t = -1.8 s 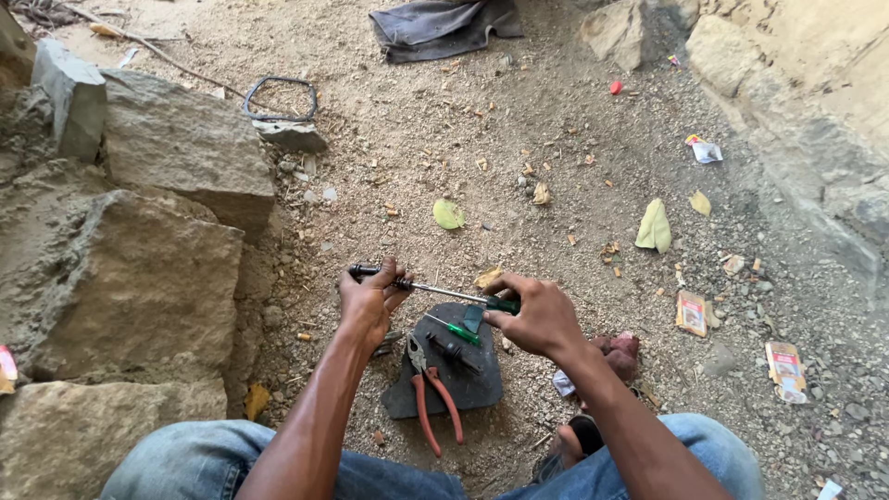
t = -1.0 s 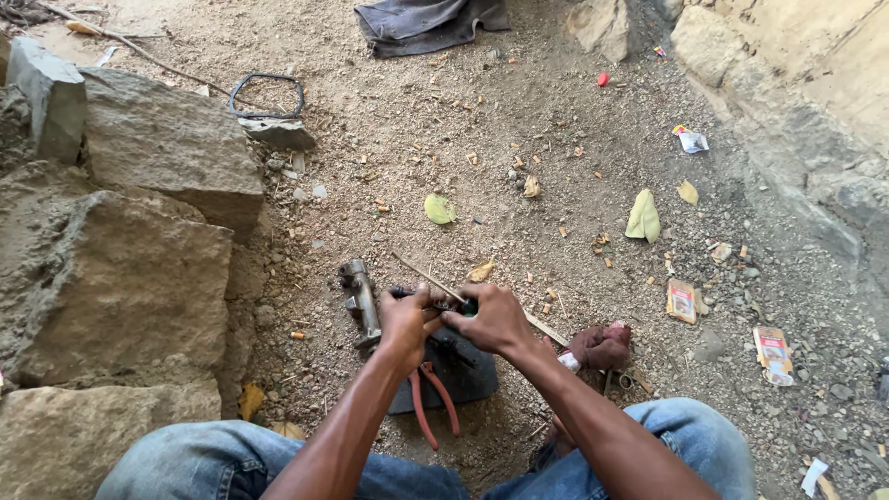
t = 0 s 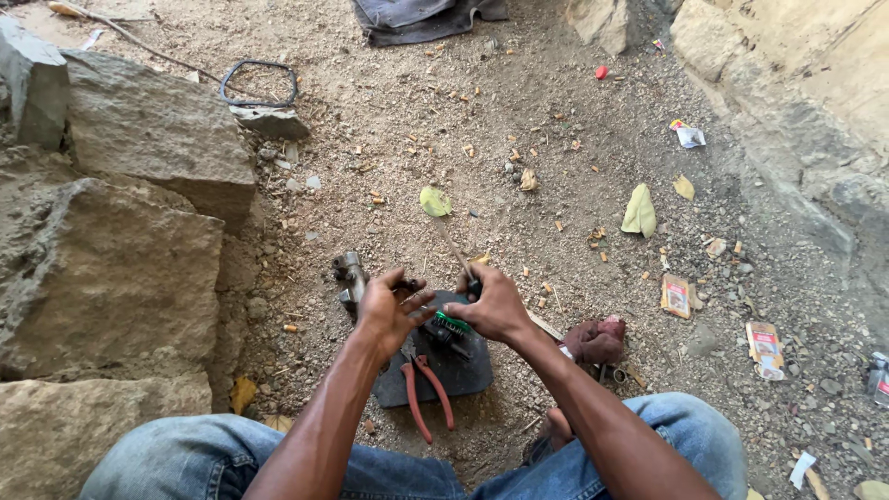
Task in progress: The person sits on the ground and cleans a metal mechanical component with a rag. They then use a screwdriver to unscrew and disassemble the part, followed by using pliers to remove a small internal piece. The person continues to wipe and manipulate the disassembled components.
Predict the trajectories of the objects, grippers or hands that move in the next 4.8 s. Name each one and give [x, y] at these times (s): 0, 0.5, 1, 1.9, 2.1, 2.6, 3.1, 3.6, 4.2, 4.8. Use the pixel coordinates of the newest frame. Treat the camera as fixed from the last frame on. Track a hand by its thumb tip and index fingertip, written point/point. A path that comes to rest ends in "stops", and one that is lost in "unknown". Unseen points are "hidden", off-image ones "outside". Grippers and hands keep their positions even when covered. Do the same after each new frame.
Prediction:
large green-handled screwdriver: [472, 283] [475, 273] [476, 270] [489, 267] [490, 267] [460, 269] [453, 274] [451, 276] [446, 276] [433, 274]
dark metal piston rod: [407, 286] [425, 289] [430, 292] [407, 285] [409, 291] [423, 293] [427, 300] [429, 299] [423, 290] [402, 282]
left hand: [397, 273]/[406, 271] [422, 272]/[435, 285] [419, 276]/[433, 289] [402, 273]/[387, 273] [407, 272]/[412, 281] [420, 276]/[426, 290] [426, 288]/[433, 297] [426, 287]/[434, 300] [420, 289]/[429, 296] [396, 266]/[383, 269]
right hand: [450, 310]/[463, 295] [443, 302]/[461, 282] [448, 299]/[462, 283] [473, 289]/[480, 276] [466, 294]/[476, 276] [441, 293]/[450, 282] [446, 298]/[448, 289] [447, 296]/[446, 289] [437, 295]/[439, 290] [429, 299]/[431, 293]

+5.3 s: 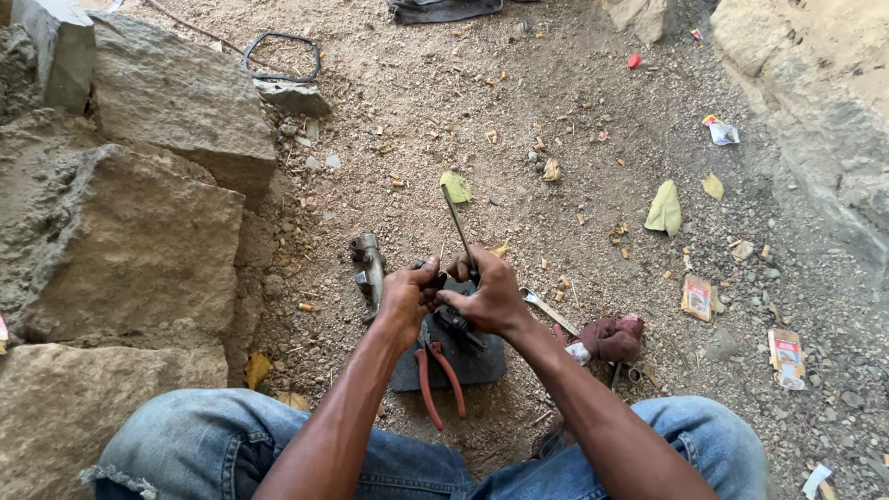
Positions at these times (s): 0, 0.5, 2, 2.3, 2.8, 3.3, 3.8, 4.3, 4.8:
large green-handled screwdriver: [472, 265] [472, 265] [476, 269] [477, 269] [479, 270] [467, 274] [482, 274] [484, 277] [481, 281]
left hand: [431, 262]/[438, 271] [436, 268]/[442, 276] [435, 283]/[449, 289] [434, 285]/[446, 290] [436, 291]/[449, 293] [430, 285]/[441, 290] [429, 275]/[443, 282] [429, 280]/[444, 285] [433, 283]/[444, 284]
right hand: [445, 295]/[462, 278] [449, 291]/[460, 277] [449, 295]/[454, 289] [451, 296]/[454, 291] [449, 299]/[453, 294] [445, 297]/[444, 296] [445, 293]/[456, 291] [441, 296]/[452, 291] [441, 298]/[447, 294]

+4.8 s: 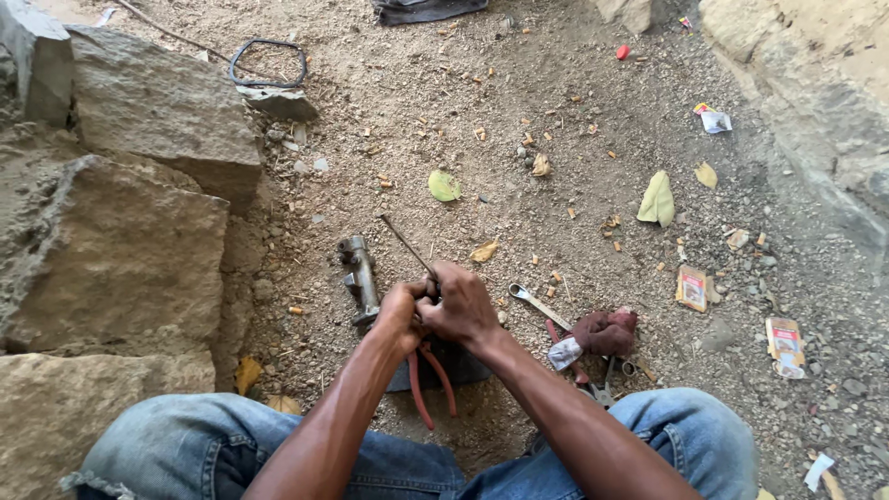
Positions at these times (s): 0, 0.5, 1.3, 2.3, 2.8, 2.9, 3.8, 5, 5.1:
large green-handled screwdriver: [433, 278] [426, 278] [470, 281] [445, 313] [462, 333] stops
red-handled pliers: [424, 365] [424, 365] [424, 365] [424, 365] [414, 351] [422, 336] [461, 248] [459, 273] [461, 277]
dark metal piston rod: hidden hidden [403, 282] [386, 271] [379, 269] [378, 267] [377, 264] [387, 266] [388, 266]
left hand: [424, 283]/[435, 284] [424, 291]/[427, 289] [397, 267]/[405, 274] [377, 257]/[383, 264] [372, 255]/[379, 263] [370, 253]/[377, 260] [370, 250]/[378, 255] [399, 256]/[397, 260] [400, 256]/[399, 263]
right hand: [432, 297]/[437, 293] [432, 296]/[434, 296] [455, 300]/[467, 297] [427, 361]/[441, 348] [426, 354]/[439, 338] [425, 337]/[438, 322] [495, 287]/[495, 278] [463, 291]/[456, 276] [457, 295]/[457, 281]

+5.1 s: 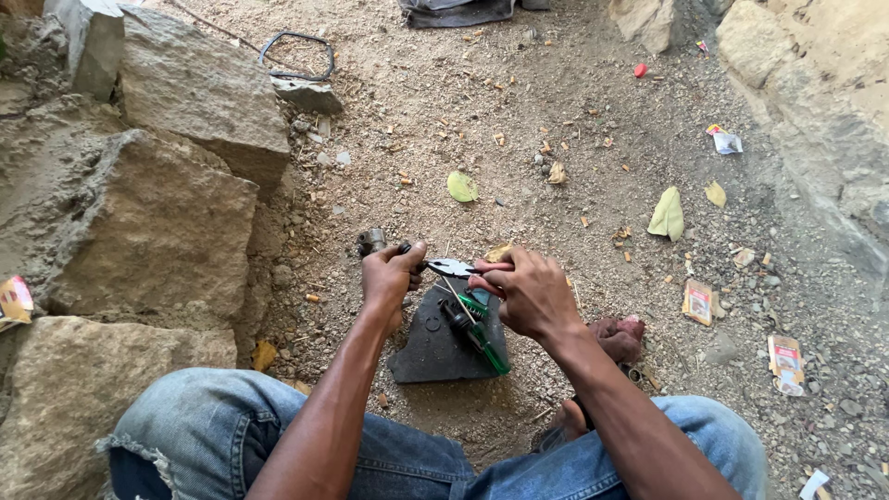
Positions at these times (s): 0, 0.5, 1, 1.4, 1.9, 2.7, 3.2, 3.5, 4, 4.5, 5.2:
red-handled pliers: [482, 271] [485, 277] [514, 282] [508, 283] [499, 259] [476, 259] [475, 260] [476, 262] [475, 260] [471, 281] [472, 264]
dark metal piston rod: [410, 257] [373, 247] [393, 257] [400, 259] [405, 255] [409, 252] [409, 252] [410, 251] [408, 251] [380, 249] [399, 242]
left hand: [422, 248]/[420, 255] [362, 235]/[374, 234] [390, 244]/[399, 244] [393, 243]/[402, 245] [395, 240]/[404, 242] [409, 239]/[412, 245] [411, 242]/[411, 248] [410, 242]/[410, 246] [413, 242]/[409, 247] [372, 236]/[381, 229] [394, 237]/[399, 232]
right hand: [477, 288]/[477, 276] [474, 292]/[486, 279] [519, 292]/[538, 296] [504, 297]/[518, 290] [503, 271]/[501, 262] [491, 273]/[471, 247] [488, 274]/[481, 265] [498, 277]/[469, 253] [484, 278]/[475, 262] [473, 289]/[467, 286] [485, 264]/[473, 247]

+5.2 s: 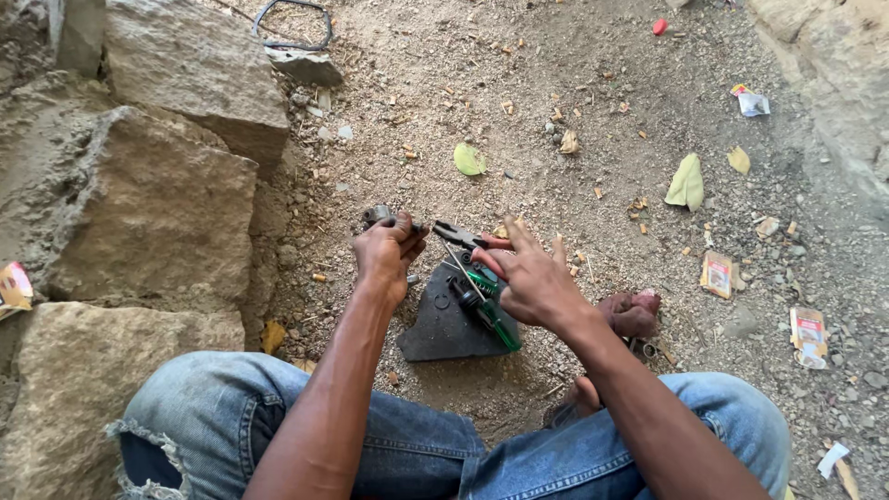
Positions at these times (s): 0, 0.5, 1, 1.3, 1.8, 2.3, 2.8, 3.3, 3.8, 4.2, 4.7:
red-handled pliers: [485, 249] [445, 331] [452, 334] stops
dark metal piston rod: [408, 226] [398, 223] [459, 251] [469, 250] [471, 247] [472, 247] [471, 246] [471, 247] [465, 245] [459, 245] [425, 249]
left hand: [403, 221]/[408, 215] [392, 213]/[396, 214] [453, 241]/[465, 237] [464, 236]/[471, 234] [467, 234]/[467, 232] [469, 235]/[468, 234] [468, 237]/[465, 234] [468, 237]/[466, 236] [467, 240]/[471, 226] [461, 246]/[471, 231] [420, 238]/[436, 225]
right hand: [498, 249]/[485, 230] [451, 359]/[451, 318] [481, 265]/[510, 234] [479, 264]/[508, 233] [481, 256]/[511, 232] [482, 257]/[511, 232] [482, 257]/[510, 238] [485, 259]/[509, 239] [489, 259]/[515, 233] [505, 273]/[502, 263] [518, 286]/[489, 274]

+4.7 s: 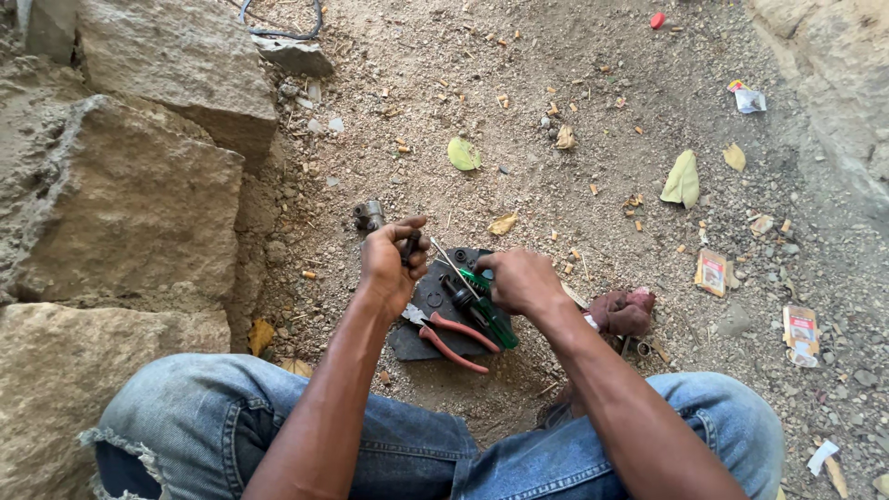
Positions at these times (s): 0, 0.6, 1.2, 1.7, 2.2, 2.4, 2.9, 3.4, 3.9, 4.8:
small green screwdriver: [471, 276] [468, 243] [464, 239] [462, 243] [458, 246] [459, 247] [466, 251] [474, 263] [481, 265] [480, 270]
dark metal piston rod: [411, 244] [412, 249] [413, 249] [417, 248] [417, 248] [420, 248] [428, 260] [439, 276] [442, 281] [446, 287]
left hand: [405, 233]/[422, 219] [403, 235]/[417, 230] [404, 233]/[424, 231] [410, 229]/[422, 235] [407, 229]/[417, 240] [415, 229]/[422, 243] [425, 237]/[434, 260] [445, 258]/[439, 282] [449, 265]/[440, 290] [452, 271]/[450, 297]
right hand: [506, 280]/[476, 269] [491, 253]/[491, 252] [491, 246]/[481, 237] [474, 252]/[465, 240] [467, 256]/[459, 245] [469, 257]/[461, 243] [469, 259]/[463, 249] [483, 264]/[475, 261] [487, 262]/[485, 262] [487, 264]/[485, 270]

